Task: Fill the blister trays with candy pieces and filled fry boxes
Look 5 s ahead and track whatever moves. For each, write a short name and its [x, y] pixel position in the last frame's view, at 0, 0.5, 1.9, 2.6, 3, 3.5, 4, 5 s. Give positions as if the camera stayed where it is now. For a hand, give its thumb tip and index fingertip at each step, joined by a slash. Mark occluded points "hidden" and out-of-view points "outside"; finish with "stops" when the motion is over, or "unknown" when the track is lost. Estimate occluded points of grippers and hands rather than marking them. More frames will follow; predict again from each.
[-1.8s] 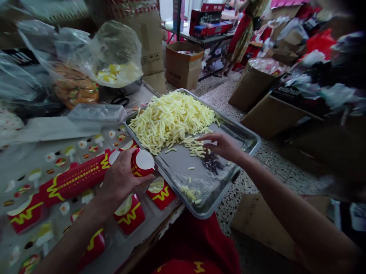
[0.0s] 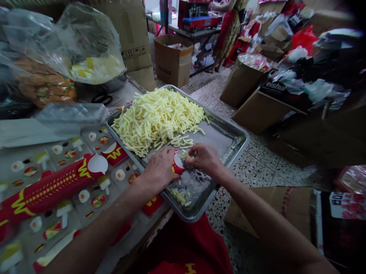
red fry box with yellow W: [177, 163] [185, 172] [181, 165] [180, 171] [173, 163] [163, 165] [168, 160] [119, 208]
bunch of yellow candy fries: [185, 155] hidden [183, 166] [178, 166] [174, 166] [166, 168] [170, 160] hidden
left hand: [177, 174]/[176, 154] [185, 182]/[188, 159] [181, 176]/[180, 155] [183, 179]/[185, 154] [176, 173]/[174, 145] [169, 175]/[164, 148] [174, 168]/[164, 146] [138, 208]/[111, 184]
right hand: [186, 160]/[188, 157] [183, 177]/[182, 184] [193, 158]/[190, 163] [182, 167]/[181, 174] [181, 139]/[178, 139] [185, 141]/[183, 141] [188, 149]/[188, 149] [123, 209]/[119, 210]

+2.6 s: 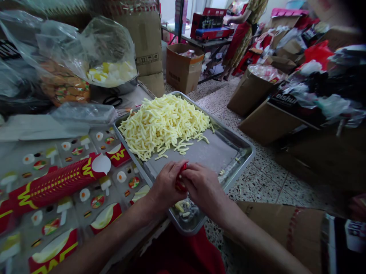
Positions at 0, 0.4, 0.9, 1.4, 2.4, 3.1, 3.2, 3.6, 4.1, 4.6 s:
red fry box with yellow W: [181, 179] [175, 170] [165, 172] [170, 166] [117, 213] outside outside outside outside outside
bunch of yellow candy fries: [179, 174] [176, 173] [167, 175] [172, 167] hidden hidden hidden hidden hidden hidden
left hand: [184, 188]/[187, 162] [177, 181]/[178, 152] [170, 182]/[167, 154] [175, 176]/[167, 152] [135, 214]/[112, 187] outside outside outside outside outside
right hand: [184, 175]/[182, 183] [185, 146]/[181, 145] [189, 149]/[187, 149] [192, 157]/[191, 157] [121, 214]/[117, 215] outside outside unknown

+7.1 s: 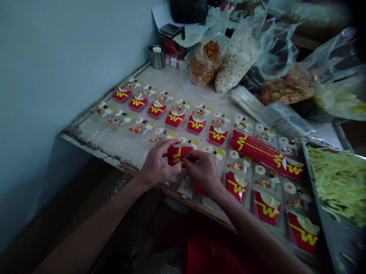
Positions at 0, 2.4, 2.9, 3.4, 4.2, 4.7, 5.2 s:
red fry box with yellow W: [179, 155] [167, 151] [167, 151] hidden hidden hidden hidden
red fry box with yellow W: hidden [246, 202] [311, 236] [325, 240] [341, 244] [331, 233] outside
right hand: [185, 161]/[181, 163] [252, 203]/[254, 200] outside outside outside outside outside

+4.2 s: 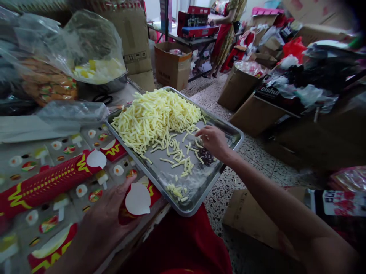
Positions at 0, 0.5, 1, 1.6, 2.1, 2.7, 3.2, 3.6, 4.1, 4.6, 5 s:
red fry box with yellow W: [136, 202] [136, 193] [155, 182] [186, 158] [170, 137] [153, 144] [151, 154] [167, 162] [181, 160] [176, 163] [181, 154]
bunch of yellow candy fries: [183, 161] [183, 161] [183, 165] [189, 164] [167, 157] [144, 150] [140, 162] [165, 171] [172, 164] [178, 158] [182, 154]
left hand: [141, 208]/[135, 178] [140, 201]/[136, 172] [160, 192]/[156, 161] [185, 165]/[189, 150] [180, 142]/[173, 119] [164, 156]/[156, 131] [160, 166]/[152, 140] [173, 171]/[167, 147] [181, 167]/[181, 153] [179, 167]/[180, 150] [185, 164]/[180, 142]
right hand: [200, 138]/[193, 139] [195, 166]/[182, 163] [192, 167]/[193, 170] [188, 151]/[188, 158] [175, 130]/[169, 125] [181, 153]/[188, 154] [187, 153]/[187, 154] [198, 161]/[198, 160] [184, 163]/[183, 166] [181, 159]/[178, 154] [202, 143]/[200, 141]

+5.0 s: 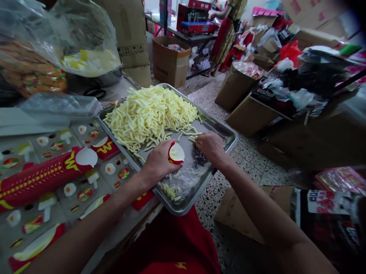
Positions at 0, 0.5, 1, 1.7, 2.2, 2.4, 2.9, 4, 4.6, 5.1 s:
red fry box with yellow W: [176, 154] [161, 161] hidden hidden hidden hidden hidden hidden hidden hidden
red fry box with yellow W: hidden hidden hidden hidden [69, 167] [65, 167] hidden [135, 161] [152, 159] [157, 127]
stack of nested red fry boxes: [47, 176] [47, 176] [47, 176] [47, 176] [47, 176] [26, 185] [31, 182] stops
bunch of yellow candy fries: [176, 155] [112, 222] outside hidden hidden hidden hidden hidden hidden hidden
bunch of yellow candy fries: hidden hidden hidden hidden hidden hidden hidden [169, 152] [168, 141] [155, 122]
left hand: [180, 164]/[176, 141] [167, 167]/[163, 149] outside unknown
right hand: [197, 143]/[196, 141] [164, 160]/[161, 159] outside outside [65, 168]/[81, 170] [69, 166]/[80, 168] [111, 169]/[111, 171] [175, 153]/[173, 152] [175, 144]/[174, 145] [153, 121]/[151, 122]

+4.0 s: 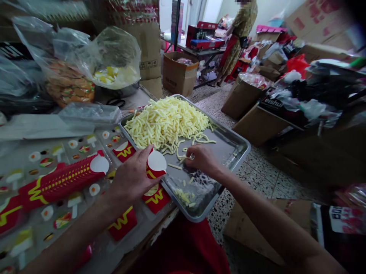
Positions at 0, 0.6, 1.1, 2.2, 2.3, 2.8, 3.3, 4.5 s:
red fry box with yellow W: [156, 164] [170, 164] [176, 134] [167, 159] [168, 159] [174, 144] [156, 144] [167, 152]
bunch of yellow candy fries: [184, 158] [183, 147] [175, 130] hidden hidden hidden [156, 146] [167, 155]
left hand: [161, 173]/[154, 146] [173, 174]/[166, 151] [181, 142]/[177, 125] [170, 168]/[166, 145] [173, 169]/[169, 146] [175, 148]/[172, 132] [164, 151]/[155, 131] [172, 160]/[164, 138]
right hand: [190, 159]/[188, 158] [189, 151]/[188, 151] [174, 129]/[171, 129] [191, 157]/[189, 154] [190, 152]/[192, 150] [178, 143]/[175, 147] [176, 142]/[172, 138] [194, 144]/[196, 145]

